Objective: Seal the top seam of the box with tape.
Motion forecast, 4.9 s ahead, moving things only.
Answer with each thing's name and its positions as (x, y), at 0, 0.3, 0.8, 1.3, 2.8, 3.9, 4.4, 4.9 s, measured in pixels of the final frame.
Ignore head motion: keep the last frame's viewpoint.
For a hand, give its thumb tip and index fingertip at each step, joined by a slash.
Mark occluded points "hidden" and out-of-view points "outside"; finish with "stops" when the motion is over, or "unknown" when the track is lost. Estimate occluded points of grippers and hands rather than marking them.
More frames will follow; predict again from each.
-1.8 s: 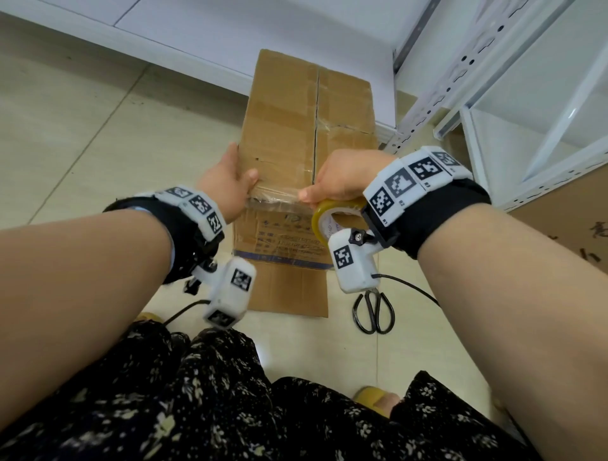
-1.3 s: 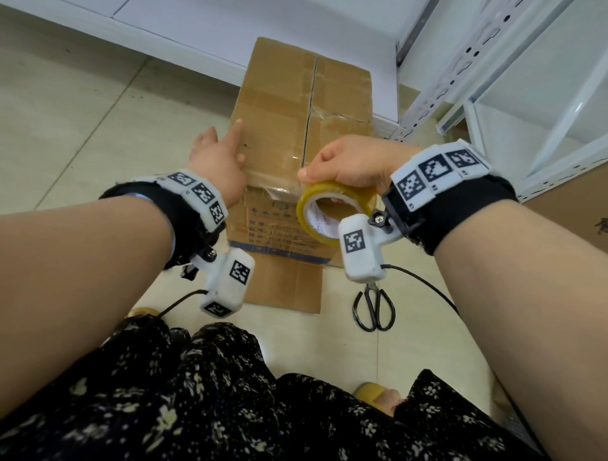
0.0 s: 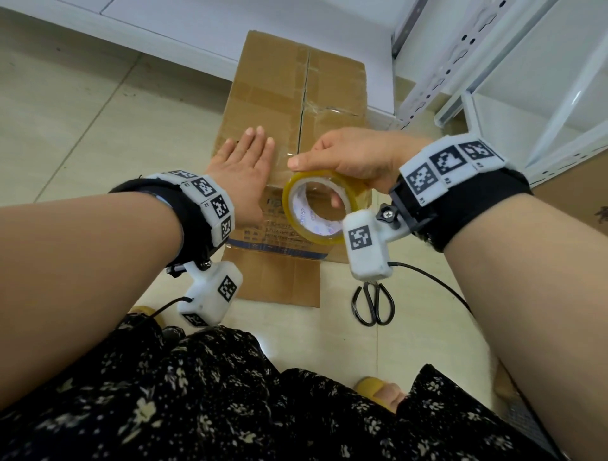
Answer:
yellowish clear tape roll: (321, 205) (353, 204) (378, 212) (386, 220) (359, 213) (370, 228) (386, 236) (360, 238)
left hand: (254, 207)/(269, 137) (254, 209)/(271, 136) (254, 209)/(273, 136) (272, 208)/(277, 133) (294, 232)/(309, 154) (320, 242)/(337, 167) (318, 243)/(340, 169) (314, 248)/(359, 184)
right hand: (283, 166)/(312, 194) (303, 172)/(329, 174) (325, 189)/(365, 192) (336, 198)/(362, 190) (328, 178)/(353, 186) (335, 197)/(356, 208) (360, 201)/(376, 213) (347, 203)/(361, 217)

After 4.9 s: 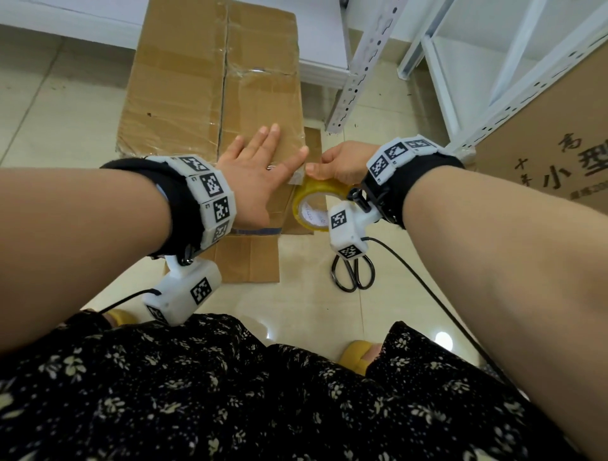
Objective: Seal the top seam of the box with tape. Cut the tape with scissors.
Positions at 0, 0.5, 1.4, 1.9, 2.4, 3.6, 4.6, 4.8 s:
black-handled scissors: (351, 263) (351, 263) (351, 263) (351, 263) (351, 263) (385, 226) (393, 245) (390, 260)
left hand: (271, 221)/(306, 145) (267, 218)/(310, 146) (268, 190)/(311, 171) (280, 177)/(305, 163) (321, 191)/(324, 160) (309, 171)/(333, 155) (314, 162)/(319, 140) (317, 167)/(318, 143)
right hand: (300, 168)/(319, 182) (317, 177)/(323, 192) (303, 177)/(326, 191) (338, 166)/(344, 192) (365, 245)/(364, 242) (374, 239)/(374, 239) (385, 217)/(377, 263) (374, 231)/(367, 287)

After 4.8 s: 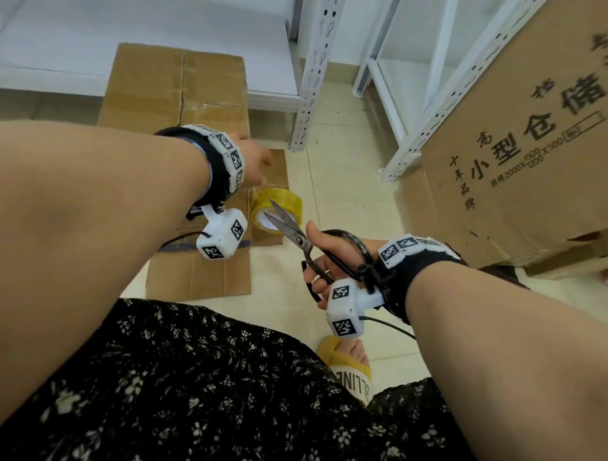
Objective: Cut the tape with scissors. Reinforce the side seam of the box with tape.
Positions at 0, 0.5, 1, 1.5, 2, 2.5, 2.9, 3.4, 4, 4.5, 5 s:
yellowish clear tape roll: (276, 210) (277, 207) (281, 203) (284, 201) (292, 196) (298, 185) (304, 176) (311, 181) (309, 170) (302, 130) (287, 162)
black-handled scissors: (313, 248) (288, 236) (289, 234) (297, 232) (296, 229) (299, 225) (327, 242) (322, 297) (327, 310) stops
left hand: (265, 181)/(266, 161) (255, 167)/(272, 149) (286, 179)/(283, 178) (280, 188)/(279, 187) (284, 186)/(285, 180) (291, 180)/(292, 171) (300, 175)/(299, 167) (313, 182)/(311, 175) (310, 171)/(308, 167) (305, 149)/(300, 141) (293, 142)/(285, 133)
right hand: (307, 228)/(312, 277) (281, 212)/(276, 269) (282, 208)/(283, 260) (290, 210)/(297, 253) (285, 210)/(296, 252) (290, 207)/(307, 244) (300, 247)/(319, 268) (333, 300)/(337, 295) (327, 219)/(326, 221) (304, 159)/(296, 166) (314, 168)/(313, 170)

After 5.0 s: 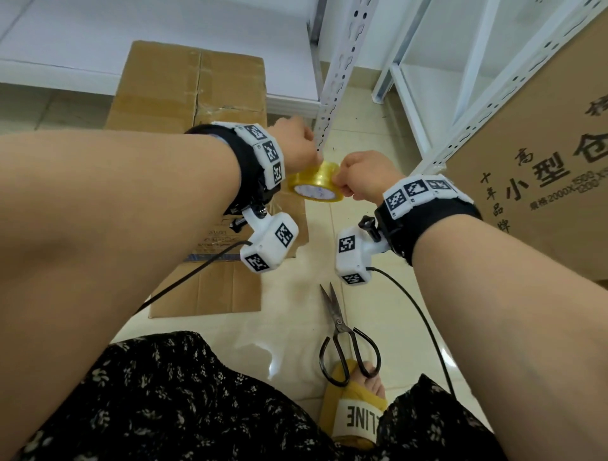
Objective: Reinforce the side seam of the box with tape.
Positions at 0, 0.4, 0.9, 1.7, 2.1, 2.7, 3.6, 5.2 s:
yellowish clear tape roll: (316, 182) (304, 179) (316, 175) (325, 160) (323, 163) (348, 268) (337, 282) (337, 282)
left hand: (319, 155)/(309, 144) (321, 180)/(324, 149) (328, 186)/(341, 157) (338, 183)/(351, 141) (338, 176)/(341, 137) (307, 161)/(320, 159) (247, 164)/(244, 128) (220, 160)/(227, 121)
right hand: (340, 183)/(339, 185) (320, 160)/(325, 171) (335, 136)/(342, 149) (348, 150)/(356, 160) (349, 140)/(336, 163) (354, 274)/(356, 275) (278, 194)/(275, 198) (246, 178)/(271, 165)

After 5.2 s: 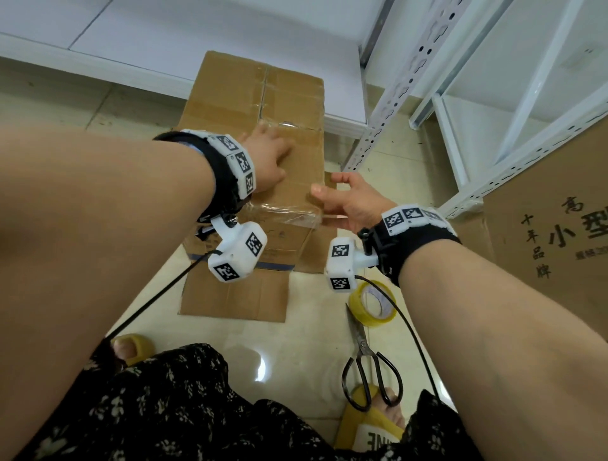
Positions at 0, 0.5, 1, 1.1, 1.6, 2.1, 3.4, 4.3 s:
brown cardboard box: (257, 162) (257, 168) (295, 173) stops
left hand: (282, 174)/(292, 138) (179, 166)/(166, 178) (228, 178)/(216, 190) (229, 178)/(218, 191) (206, 213)/(213, 201) (232, 210)/(217, 198) (217, 212)/(209, 200) (235, 208)/(247, 183)
right hand: (308, 196)/(326, 184) (312, 205)/(331, 212) (356, 216)/(368, 221) (354, 214)/(360, 217) (263, 174)/(269, 176) (233, 202)/(243, 190) (223, 207)/(239, 192) (247, 214)/(261, 205)

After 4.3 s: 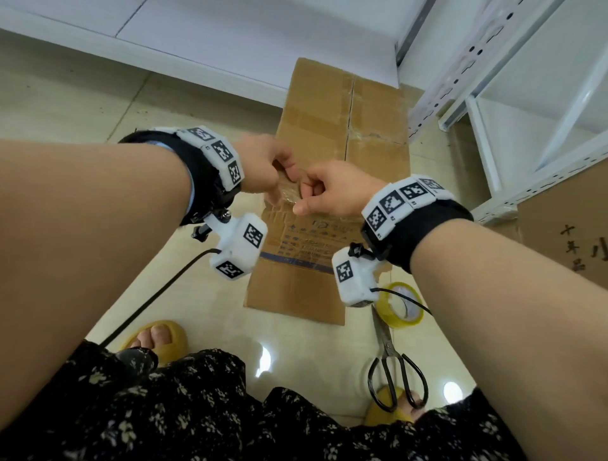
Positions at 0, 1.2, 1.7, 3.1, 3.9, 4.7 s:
left hand: (284, 203)/(296, 179) (368, 200)/(396, 186) (377, 210)/(397, 188) (388, 233)/(404, 195) (353, 225)/(348, 148) (348, 218)/(351, 160)
right hand: (294, 210)/(308, 202) (406, 242)/(413, 241) (395, 231)/(401, 238) (401, 229)/(413, 238) (380, 227)/(402, 210) (358, 227)/(390, 208)

